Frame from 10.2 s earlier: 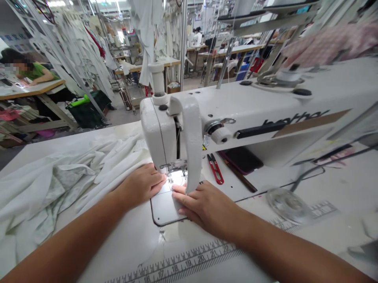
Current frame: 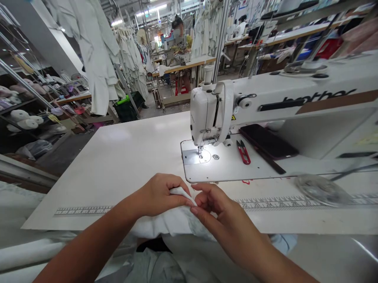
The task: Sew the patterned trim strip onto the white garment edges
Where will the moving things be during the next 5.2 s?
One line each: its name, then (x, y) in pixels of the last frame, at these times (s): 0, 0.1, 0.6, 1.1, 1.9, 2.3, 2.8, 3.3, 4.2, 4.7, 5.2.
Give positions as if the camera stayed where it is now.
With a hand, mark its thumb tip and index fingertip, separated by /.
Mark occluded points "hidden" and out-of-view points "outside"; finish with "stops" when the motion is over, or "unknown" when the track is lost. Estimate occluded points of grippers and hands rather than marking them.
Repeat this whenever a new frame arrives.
white garment with patterned trim: (174, 224) (171, 221) (179, 209) (195, 213) (193, 209) (190, 206) (192, 203) (194, 205) (191, 205) (185, 201) (176, 246)
left hand: (192, 202)/(191, 199) (190, 196)/(188, 193) (193, 166)/(193, 171) (198, 167)/(199, 170) (197, 161)/(199, 167) (197, 161)/(201, 165) (197, 161)/(201, 164) (199, 161)/(203, 164) (199, 156)/(200, 157) (189, 217)/(192, 198) (173, 203)/(171, 201)
right hand: (194, 204)/(191, 188) (196, 201)/(193, 187) (201, 183)/(201, 176) (207, 183)/(204, 181) (208, 189)/(204, 170) (207, 189)/(204, 169) (207, 189)/(203, 168) (206, 190)/(204, 169) (206, 181)/(202, 166) (248, 256)/(236, 234) outside

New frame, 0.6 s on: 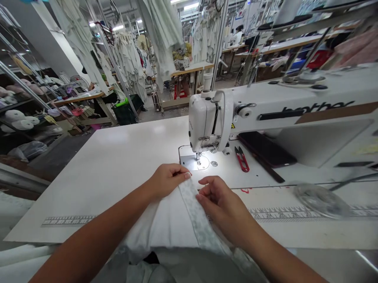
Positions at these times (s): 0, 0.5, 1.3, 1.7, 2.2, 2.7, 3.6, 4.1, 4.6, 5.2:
white garment with patterned trim: (176, 220) (192, 224) (191, 220) (187, 216) (190, 213) (191, 216) (188, 215) (182, 210) (172, 262) (154, 252)
left hand: (191, 174)/(191, 179) (196, 174)/(197, 177) (195, 168)/(197, 174) (195, 168)/(199, 172) (195, 168)/(199, 171) (197, 168)/(201, 171) (197, 162)/(198, 164) (186, 228)/(189, 207) (169, 214)/(167, 211) outside
right hand: (199, 193)/(198, 185) (205, 191)/(202, 190) (206, 198)/(202, 177) (205, 198)/(202, 176) (205, 198)/(201, 176) (204, 199)/(202, 176) (204, 189)/(200, 174) (248, 272)/(235, 246) outside outside

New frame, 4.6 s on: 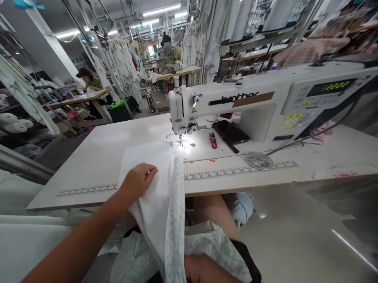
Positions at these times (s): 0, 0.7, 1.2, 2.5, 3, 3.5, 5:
white garment with patterned trim: (158, 197) (146, 187) (146, 188) (163, 187) (164, 193) (161, 184) (156, 163)
left hand: (157, 171)/(157, 174) (168, 232)/(162, 218) (164, 250)/(161, 226) (169, 159)/(171, 155) (180, 157)/(181, 152) (181, 153)/(182, 150) (189, 176)/(192, 166)
right hand: outside (174, 226)/(167, 233) (161, 243)/(170, 249) unknown

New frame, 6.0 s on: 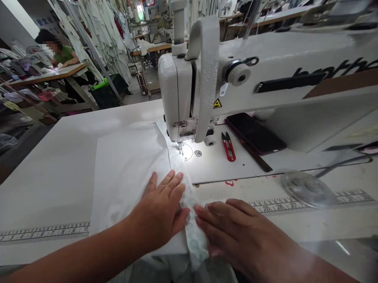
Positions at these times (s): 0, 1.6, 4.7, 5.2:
white garment with patterned trim: (136, 181) (150, 210) (155, 197) (142, 218)
left hand: (183, 206)/(187, 188) (166, 159)/(176, 157) (152, 187)/(160, 174) outside/(173, 265)
right hand: (209, 243)/(195, 224) (182, 261)/(167, 251) unknown

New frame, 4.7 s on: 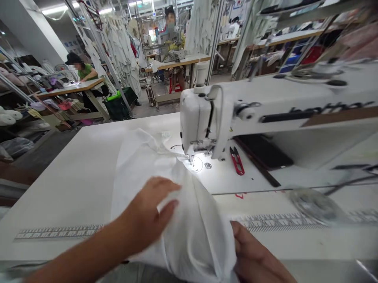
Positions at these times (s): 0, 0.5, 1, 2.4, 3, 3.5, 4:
white garment with patterned trim: (174, 204) (165, 222) (157, 239) (155, 223) (156, 225) (157, 224) (158, 218)
left hand: (171, 195)/(179, 184) outside/(191, 270) outside outside outside outside outside

